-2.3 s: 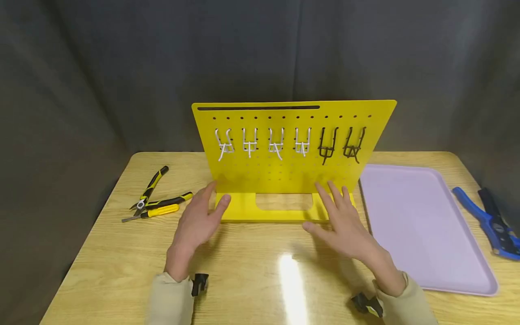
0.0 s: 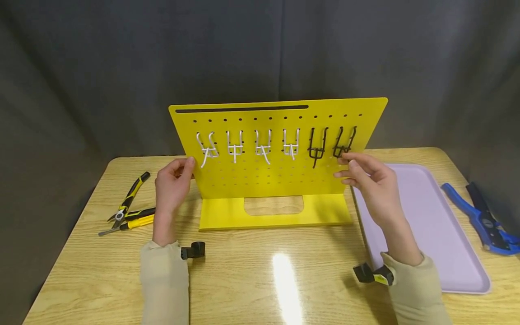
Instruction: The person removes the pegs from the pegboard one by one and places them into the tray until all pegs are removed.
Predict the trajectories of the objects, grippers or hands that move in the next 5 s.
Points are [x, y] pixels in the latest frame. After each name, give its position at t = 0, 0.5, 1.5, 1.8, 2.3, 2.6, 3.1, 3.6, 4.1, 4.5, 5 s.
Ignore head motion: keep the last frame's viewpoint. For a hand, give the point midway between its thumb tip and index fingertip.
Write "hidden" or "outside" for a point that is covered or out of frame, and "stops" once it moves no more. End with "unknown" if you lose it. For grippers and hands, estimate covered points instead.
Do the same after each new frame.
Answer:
black wire peg hook: [343, 145] [345, 146] [360, 159] [368, 167] [382, 172] [376, 178] [373, 178] [366, 186] stops
right hand: [342, 160] [347, 161] [366, 171] [376, 175] [387, 175] [381, 176] [380, 173] [373, 176] [371, 174] [371, 174] [375, 168]

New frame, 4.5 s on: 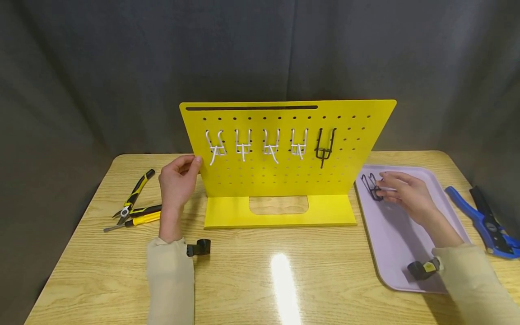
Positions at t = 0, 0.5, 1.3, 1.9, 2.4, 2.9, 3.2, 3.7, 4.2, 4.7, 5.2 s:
black wire peg hook: [324, 148] [324, 148] [324, 148] [324, 148] [325, 146] [325, 146] [325, 146] [326, 147] [328, 148] [336, 149] [354, 157]
right hand: [376, 176] [381, 170] [348, 185] [331, 179] [318, 165] [315, 166] [315, 166] [320, 166] [324, 165] [332, 170] [354, 175]

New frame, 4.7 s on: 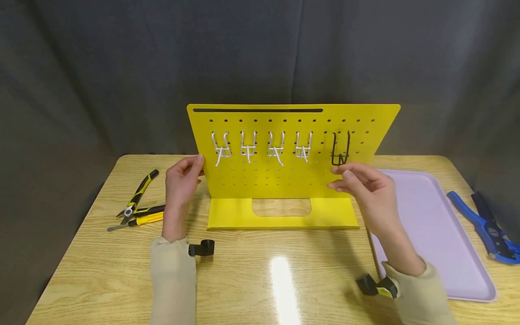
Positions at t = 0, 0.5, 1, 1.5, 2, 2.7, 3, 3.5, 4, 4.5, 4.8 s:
black wire peg hook: [340, 152] [358, 160] [376, 167] [402, 169] [420, 173] [410, 185] [409, 186] [406, 191] stops
right hand: [336, 172] [358, 178] [377, 179] [400, 177] [417, 176] [409, 177] [407, 179] [404, 183] [406, 181] [416, 176] [423, 170]

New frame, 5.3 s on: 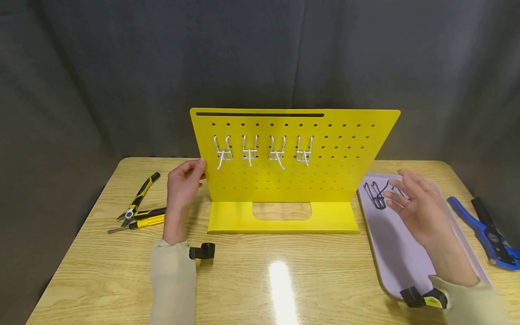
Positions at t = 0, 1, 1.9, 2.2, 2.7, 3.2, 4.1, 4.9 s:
white wire peg hook: [304, 152] [304, 152] [304, 151] [303, 151] [303, 151] [306, 152] [314, 161] [334, 182]
right hand: [393, 175] [317, 173] [302, 162] [301, 161] [300, 161] [305, 162] [314, 172] [333, 189]

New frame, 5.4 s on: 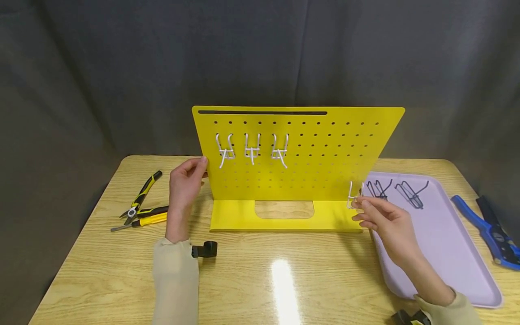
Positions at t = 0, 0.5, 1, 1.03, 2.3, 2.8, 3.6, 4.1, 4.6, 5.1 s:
white wire peg hook: [355, 197] [376, 201] [385, 210] [386, 211] [387, 222] stops
right hand: [354, 199] [372, 204] [381, 207] [381, 207] [391, 211] [392, 209] [392, 202] [341, 205] [313, 193] [296, 173]

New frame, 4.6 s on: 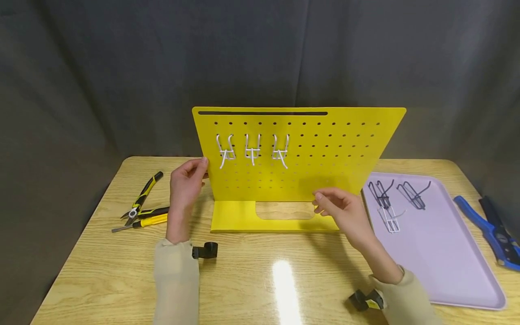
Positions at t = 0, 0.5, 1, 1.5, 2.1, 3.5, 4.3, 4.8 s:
white wire peg hook: [279, 152] [279, 152] [279, 152] [280, 151] [280, 152] [330, 190] [384, 194] [421, 199]
right hand: [313, 194] [296, 173] [289, 165] [281, 164] [280, 165] [328, 192] [381, 194] [419, 197]

